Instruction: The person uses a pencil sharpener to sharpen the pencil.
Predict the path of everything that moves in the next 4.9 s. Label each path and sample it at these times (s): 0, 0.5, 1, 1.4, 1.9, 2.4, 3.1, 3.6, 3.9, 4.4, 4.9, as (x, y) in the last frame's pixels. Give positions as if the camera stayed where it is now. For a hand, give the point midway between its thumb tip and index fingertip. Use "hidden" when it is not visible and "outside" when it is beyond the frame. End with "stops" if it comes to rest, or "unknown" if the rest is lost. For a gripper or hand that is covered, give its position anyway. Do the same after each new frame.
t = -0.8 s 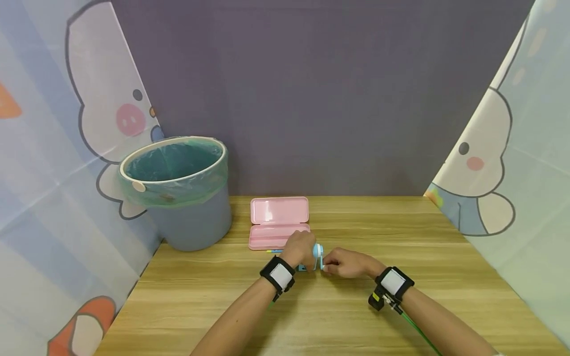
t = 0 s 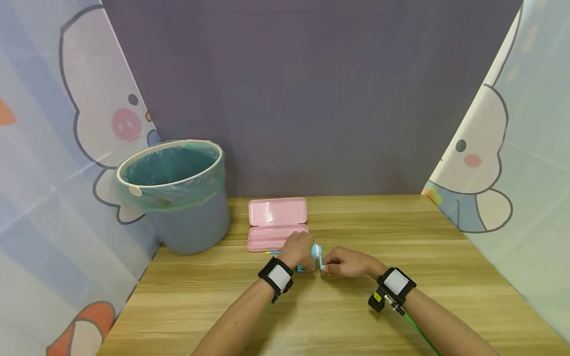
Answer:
right hand: (329, 277) (331, 273) (331, 267) (330, 264) (330, 258) (329, 253) (327, 247) stops

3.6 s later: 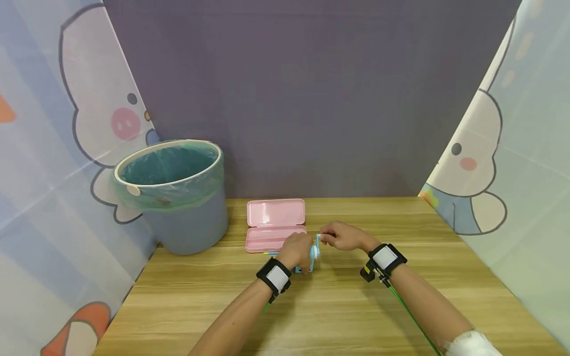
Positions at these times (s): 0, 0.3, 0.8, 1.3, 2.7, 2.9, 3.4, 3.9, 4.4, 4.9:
right hand: (324, 245) (323, 244) (322, 244) (322, 246) (322, 259) (321, 261) (323, 266) (324, 270) (324, 277) (326, 279)

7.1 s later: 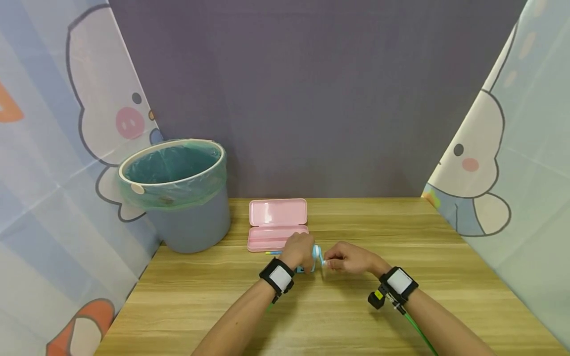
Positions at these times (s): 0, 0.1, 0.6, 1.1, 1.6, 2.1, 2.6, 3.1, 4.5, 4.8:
right hand: (331, 272) (331, 271) (330, 262) (329, 254) (327, 247) (326, 244) (324, 243) (323, 244) (323, 251) (323, 255)

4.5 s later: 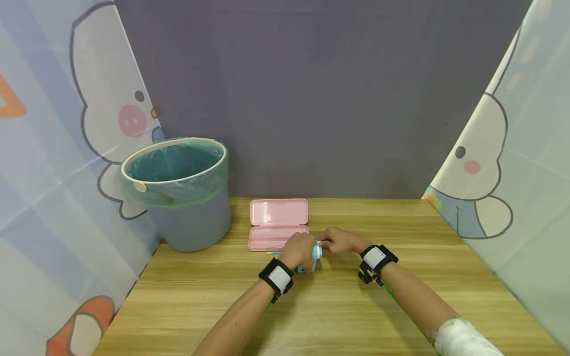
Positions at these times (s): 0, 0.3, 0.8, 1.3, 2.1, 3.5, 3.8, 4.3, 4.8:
right hand: (324, 251) (324, 255) (325, 262) (326, 267) (327, 274) (331, 278) (331, 278) (331, 275) (331, 271)

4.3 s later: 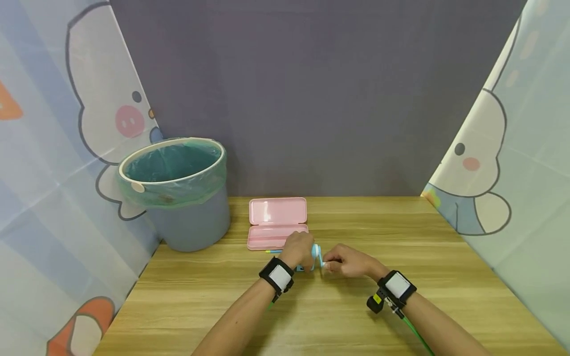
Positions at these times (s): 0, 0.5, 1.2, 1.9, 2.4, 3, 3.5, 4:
right hand: (330, 274) (330, 269) (329, 257) (326, 244) (324, 241) (323, 241) (322, 252) (324, 260)

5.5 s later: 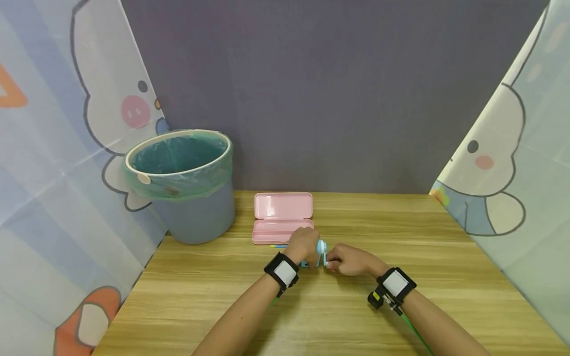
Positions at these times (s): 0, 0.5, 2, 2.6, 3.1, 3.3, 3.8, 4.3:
left hand: (313, 265) (312, 265) (312, 263) (314, 263) (313, 263) (313, 263) (313, 264) (325, 257)
right hand: (333, 273) (336, 271) (333, 240) (329, 242) (330, 253) (331, 257) (329, 268) (328, 249)

